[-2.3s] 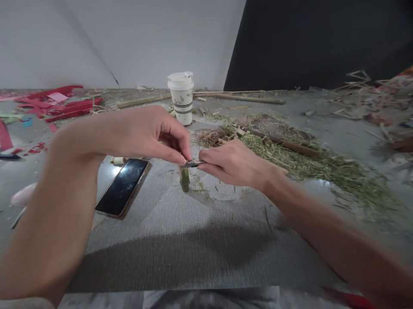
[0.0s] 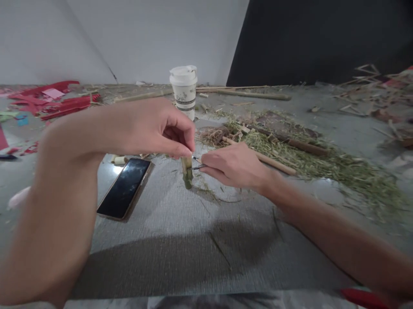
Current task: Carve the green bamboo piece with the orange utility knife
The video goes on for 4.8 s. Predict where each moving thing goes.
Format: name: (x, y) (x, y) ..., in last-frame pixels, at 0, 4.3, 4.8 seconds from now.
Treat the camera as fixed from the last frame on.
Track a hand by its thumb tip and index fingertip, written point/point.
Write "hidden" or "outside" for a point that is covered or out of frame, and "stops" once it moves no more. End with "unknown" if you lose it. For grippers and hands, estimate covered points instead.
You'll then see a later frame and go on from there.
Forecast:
left hand: (189, 154)/(186, 154) (182, 151)/(179, 148) (183, 151)/(180, 151)
right hand: (198, 169)/(210, 171) (196, 177)/(208, 179) (196, 168)/(209, 171)

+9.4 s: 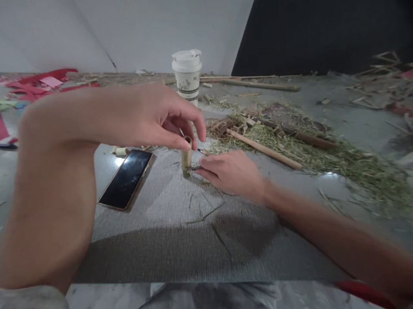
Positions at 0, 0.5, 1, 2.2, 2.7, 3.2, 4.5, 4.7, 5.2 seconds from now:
utility knife: (197, 168) (197, 168) (205, 168) (200, 161) (201, 156) (201, 157) (199, 167) (199, 167) (198, 170)
right hand: (195, 171)/(206, 173) (194, 170)/(204, 172) (198, 170)/(215, 178) (199, 166)/(213, 167) (199, 161)/(210, 161) (199, 158)/(209, 159) (197, 167)/(209, 170) (197, 167)/(210, 169) (195, 170)/(208, 173)

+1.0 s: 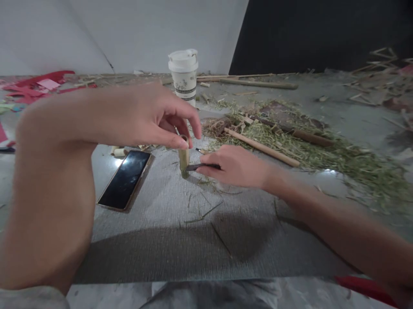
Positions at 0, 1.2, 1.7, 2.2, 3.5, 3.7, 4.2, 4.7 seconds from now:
utility knife: (203, 167) (198, 160) (198, 155) (198, 155) (197, 166) (197, 166) (196, 169) (198, 162)
left hand: (190, 145)/(191, 138) (192, 149)/(183, 148) (192, 148)/(183, 146) unknown
right hand: (196, 169)/(213, 176) (196, 165)/(211, 166) (196, 160)/(208, 159) (196, 157)/(207, 158) (195, 166)/(208, 169) (194, 166)/(208, 168) (193, 169)/(206, 172) (194, 165)/(205, 167)

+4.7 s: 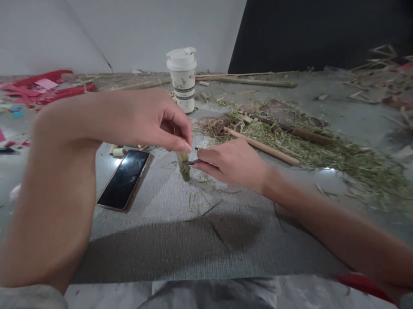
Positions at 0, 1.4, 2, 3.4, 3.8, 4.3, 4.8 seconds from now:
utility knife: (197, 161) (193, 170) (196, 164) (194, 177) (200, 165) (199, 169) (202, 170)
left hand: (186, 147)/(179, 144) (185, 148)/(177, 147) (188, 148)/(180, 147) (187, 147)/(176, 149) (186, 148)/(177, 149) (187, 151)/(177, 152) (190, 156)/(180, 155)
right hand: (193, 164)/(204, 166) (193, 171)/(203, 171) (193, 166)/(205, 168) (195, 175)/(206, 175) (192, 168)/(206, 170) (194, 173)/(208, 176) (194, 172)/(208, 174)

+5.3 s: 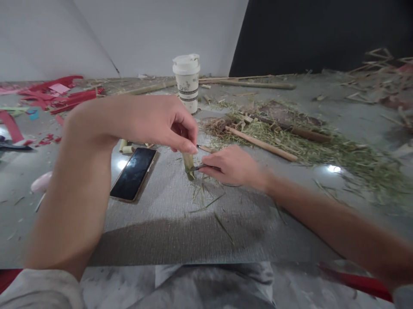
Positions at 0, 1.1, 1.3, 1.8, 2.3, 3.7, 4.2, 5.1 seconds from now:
utility knife: (204, 167) (206, 165) (201, 177) (205, 166) (204, 171) stops
left hand: (193, 149)/(184, 150) (194, 150)/(186, 153) (195, 150)/(189, 152) (202, 152)/(185, 156) (207, 156)/(188, 159) (203, 156)/(187, 161) (202, 154)/(184, 157) (203, 156)/(182, 155)
right hand: (198, 169)/(212, 172) (202, 168)/(209, 169) (198, 178)/(209, 176) (205, 168)/(203, 167) (200, 171)/(210, 171) stops

